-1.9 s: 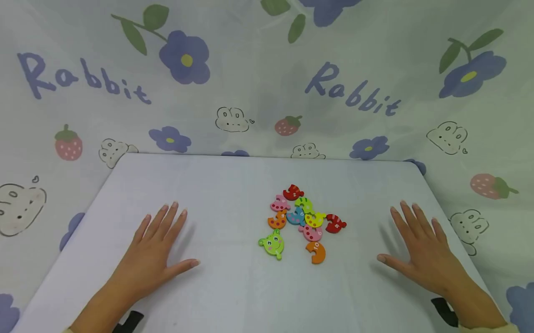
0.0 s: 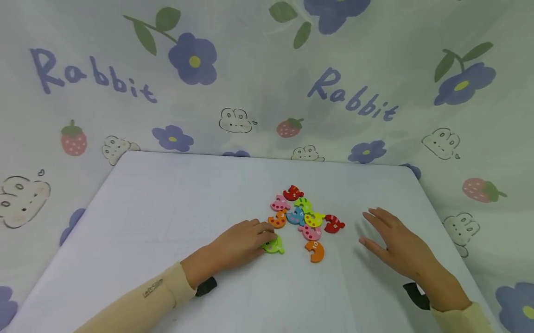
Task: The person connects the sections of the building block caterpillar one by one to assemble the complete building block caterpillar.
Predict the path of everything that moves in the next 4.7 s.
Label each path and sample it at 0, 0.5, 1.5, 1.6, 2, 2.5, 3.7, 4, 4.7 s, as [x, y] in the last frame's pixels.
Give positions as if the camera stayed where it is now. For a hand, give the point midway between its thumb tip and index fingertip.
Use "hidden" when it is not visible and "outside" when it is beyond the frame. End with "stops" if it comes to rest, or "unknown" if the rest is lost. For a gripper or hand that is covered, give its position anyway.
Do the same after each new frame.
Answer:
green caterpillar head block: [273, 244] [249, 238] [226, 228] stops
red number 2 caterpillar segment: [293, 193] [293, 193] [293, 193] [293, 193] [291, 193] [291, 192] [294, 194] [293, 190] [247, 228]
left hand: [265, 248] [240, 242] [213, 230] stops
right hand: [361, 232] [352, 228] [301, 188] [298, 188] [289, 195] [287, 195] [288, 198] [286, 194] [239, 234]

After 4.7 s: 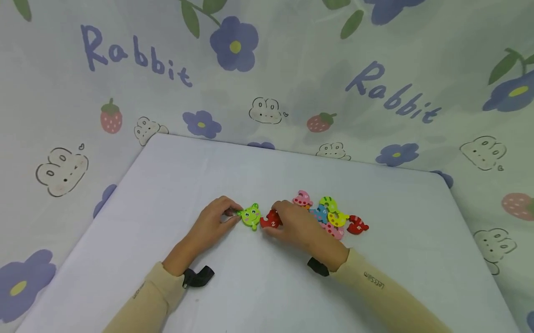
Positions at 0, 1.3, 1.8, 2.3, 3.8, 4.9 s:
red number 2 caterpillar segment: [270, 220] [252, 231] stops
orange dotted caterpillar segment: [300, 216] [300, 216] [300, 216] [300, 216] [298, 216] [277, 232]
right hand: [263, 226] [251, 235] [250, 234] [258, 238] [294, 220] [271, 236]

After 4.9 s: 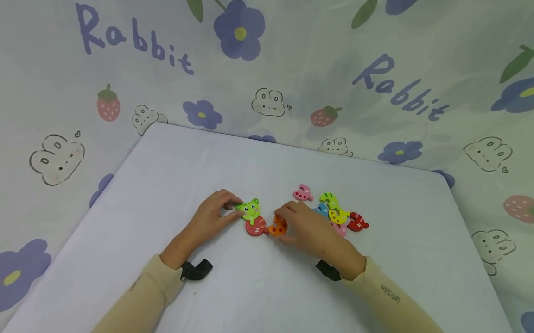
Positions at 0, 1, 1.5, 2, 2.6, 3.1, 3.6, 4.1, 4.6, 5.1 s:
orange dotted caterpillar segment: [277, 228] [269, 233] [268, 234] [268, 233] [266, 234] [262, 234] stops
right hand: [271, 231] [263, 237] [262, 237] [262, 236] [260, 236] [257, 235] [258, 236] [283, 219] [297, 193] [299, 193]

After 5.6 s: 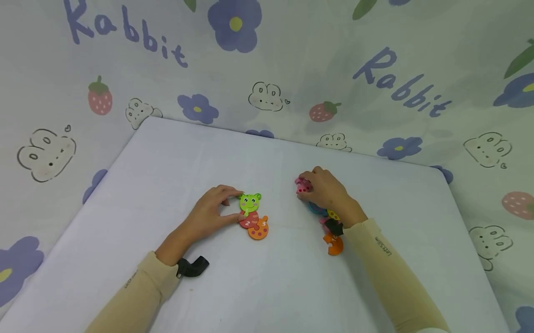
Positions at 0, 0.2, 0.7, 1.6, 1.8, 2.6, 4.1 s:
pink dotted caterpillar segment: [303, 186] [304, 187] [291, 196] [270, 218] stops
right hand: [295, 189] [295, 190] [281, 199] [261, 223] [260, 223] [267, 224] [322, 199]

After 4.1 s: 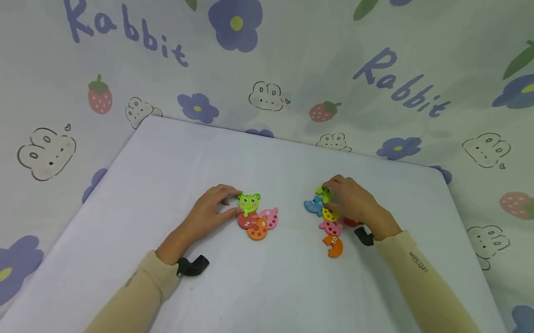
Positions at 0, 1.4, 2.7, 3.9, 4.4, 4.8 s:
green striped caterpillar segment: [325, 194] [329, 196] [288, 202] [279, 210] stops
right hand: [322, 199] [325, 200] [282, 205] [273, 214] [285, 218] [307, 207]

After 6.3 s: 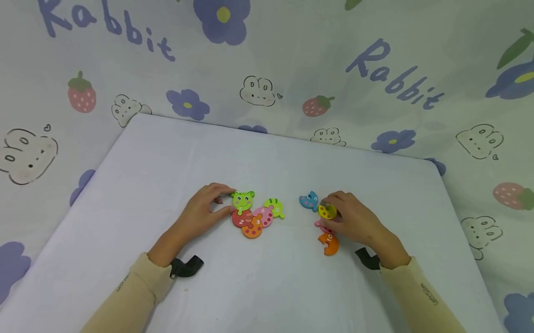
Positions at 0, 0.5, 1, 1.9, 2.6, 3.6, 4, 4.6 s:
blue caterpillar segment: [310, 202] [310, 202] [310, 202] [310, 202] [309, 202] [301, 210] [297, 215] [286, 219]
right hand: [318, 216] [321, 218] [323, 219] [322, 218] [310, 208] [308, 216] [303, 222] [290, 229]

